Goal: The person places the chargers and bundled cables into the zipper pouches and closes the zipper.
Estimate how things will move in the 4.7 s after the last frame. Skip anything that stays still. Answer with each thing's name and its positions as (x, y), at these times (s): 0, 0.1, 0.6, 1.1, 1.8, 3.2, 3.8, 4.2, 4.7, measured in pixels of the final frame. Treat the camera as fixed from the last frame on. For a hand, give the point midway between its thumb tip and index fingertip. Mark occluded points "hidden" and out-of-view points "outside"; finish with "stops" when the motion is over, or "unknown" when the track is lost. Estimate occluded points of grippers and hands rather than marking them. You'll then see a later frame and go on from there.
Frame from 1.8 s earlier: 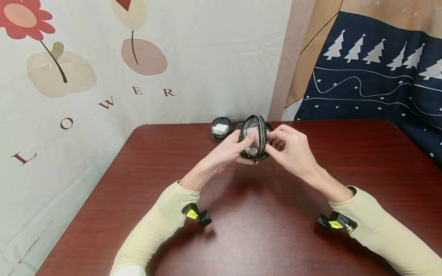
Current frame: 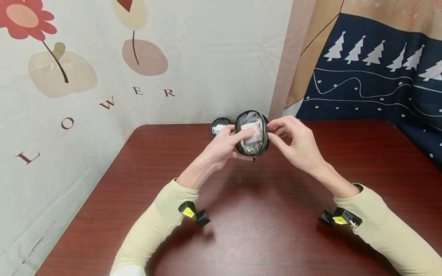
clear black-rimmed zipper pouch with charger: (252, 134) (251, 133) (246, 125) (239, 118) (245, 119) (242, 120) (248, 124) (251, 126) (258, 133)
left hand: (244, 128) (242, 127) (239, 122) (229, 115) (234, 116) (233, 117) (239, 120) (243, 122) (249, 127)
right hand: (264, 132) (263, 132) (259, 134) (252, 139) (257, 139) (264, 132) (270, 126) (271, 125) (276, 122)

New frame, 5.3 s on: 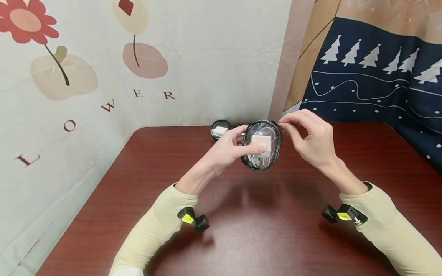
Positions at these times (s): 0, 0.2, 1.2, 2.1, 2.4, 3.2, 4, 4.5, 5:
clear black-rimmed zipper pouch with charger: (262, 145) (261, 148) (254, 138) (252, 138) (256, 146) (254, 155) (248, 143) (237, 131) (220, 117)
left hand: (254, 139) (256, 143) (248, 136) (247, 133) (250, 141) (251, 147) (244, 137) (232, 125) (212, 113)
right hand: (276, 122) (275, 124) (278, 122) (277, 124) (273, 127) (265, 138) (269, 131) (273, 127) (276, 124)

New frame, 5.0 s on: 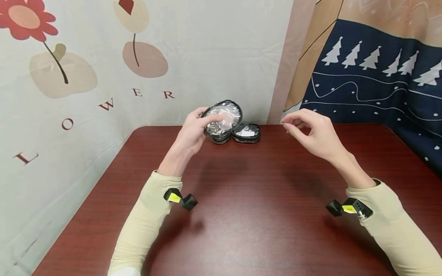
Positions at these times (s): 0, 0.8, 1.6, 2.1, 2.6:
clear black-rimmed zipper pouch with charger: (222, 117) (200, 116) (190, 126) (187, 131) (186, 131)
left hand: (213, 114) (190, 115) (178, 124) (175, 128) (173, 132)

